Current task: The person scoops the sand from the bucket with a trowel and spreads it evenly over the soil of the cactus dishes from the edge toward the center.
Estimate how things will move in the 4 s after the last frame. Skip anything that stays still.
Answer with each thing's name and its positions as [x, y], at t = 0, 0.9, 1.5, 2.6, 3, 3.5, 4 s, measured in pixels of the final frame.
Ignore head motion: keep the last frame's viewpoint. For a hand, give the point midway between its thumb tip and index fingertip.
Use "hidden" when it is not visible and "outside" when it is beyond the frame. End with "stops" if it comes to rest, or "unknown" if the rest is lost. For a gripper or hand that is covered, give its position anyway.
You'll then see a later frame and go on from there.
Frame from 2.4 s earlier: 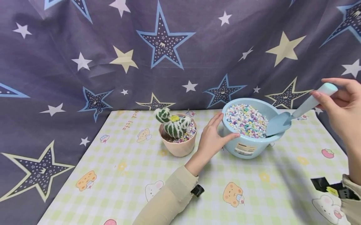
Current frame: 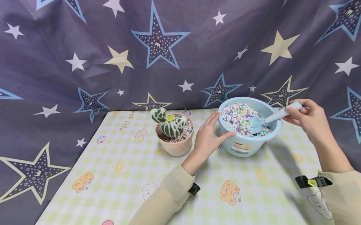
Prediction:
light blue trowel: [269, 119] [272, 124] [267, 125] [277, 123] [278, 123] [277, 121] [275, 119]
right hand: [281, 106] [290, 116] [287, 118] [303, 118] [304, 118] [302, 116] [301, 115]

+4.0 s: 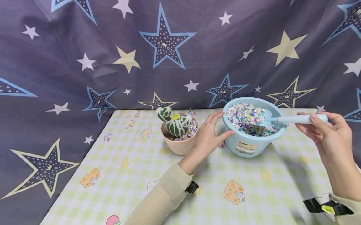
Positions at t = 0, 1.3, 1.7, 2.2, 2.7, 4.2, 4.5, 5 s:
light blue trowel: [280, 119] [271, 118] [266, 117] [259, 115] [253, 113] [229, 116] [223, 117] [220, 119]
left hand: [224, 121] [217, 119] [210, 116] [195, 111] [174, 102] [155, 122] [160, 126] [166, 130]
right hand: [307, 115] [295, 113] [290, 112] [282, 109] [274, 106] [247, 105] [243, 105] [235, 106]

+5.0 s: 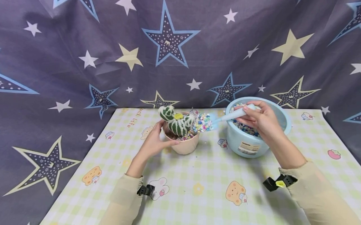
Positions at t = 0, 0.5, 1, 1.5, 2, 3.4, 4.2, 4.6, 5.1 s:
light blue trowel: [223, 119] [220, 119] [219, 119] [217, 119] [216, 120] [212, 119] [209, 120] stops
right hand: [239, 106] [235, 106] [232, 104] [230, 104] [228, 105] [222, 105] [218, 105] stops

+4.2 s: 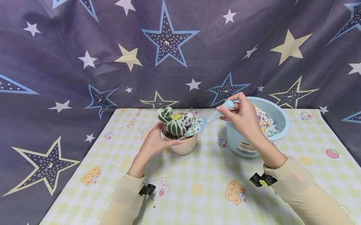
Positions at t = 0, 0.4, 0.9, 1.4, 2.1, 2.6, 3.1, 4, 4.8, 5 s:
right hand: [217, 105] [216, 105] [215, 105] [214, 105] [213, 105] [212, 105] [211, 105] [207, 104] [205, 101] [205, 100]

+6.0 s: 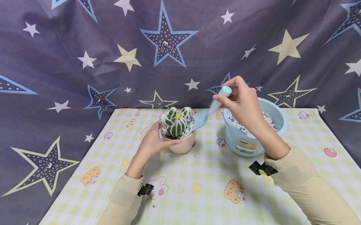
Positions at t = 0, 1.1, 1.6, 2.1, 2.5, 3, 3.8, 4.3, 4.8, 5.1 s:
light blue trowel: [211, 111] [231, 105] [242, 104] [254, 102] [261, 101] [269, 102] [277, 105] [282, 107] [285, 108] [286, 108]
left hand: [165, 129] [164, 112] [168, 106] [178, 103] [190, 105] [204, 109] [215, 115] [221, 117] stops
right hand: [214, 93] [240, 88] [254, 88] [270, 87] [280, 86] [288, 86] [300, 89] [304, 90] [308, 90] [311, 89]

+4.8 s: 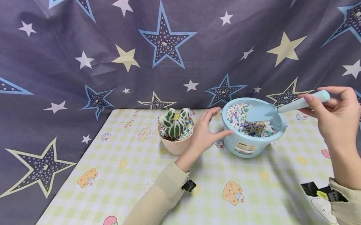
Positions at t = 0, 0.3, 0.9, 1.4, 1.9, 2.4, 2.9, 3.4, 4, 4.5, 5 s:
light blue trowel: [283, 109] [285, 109] [292, 107] [294, 110] [296, 109] [290, 110] [286, 114] [284, 112] [273, 109] [274, 110] [278, 120]
right hand: [306, 92] [309, 91] [314, 86] [313, 85] [309, 85] [298, 87] [297, 92] [294, 93] [278, 90] [280, 91] [289, 104]

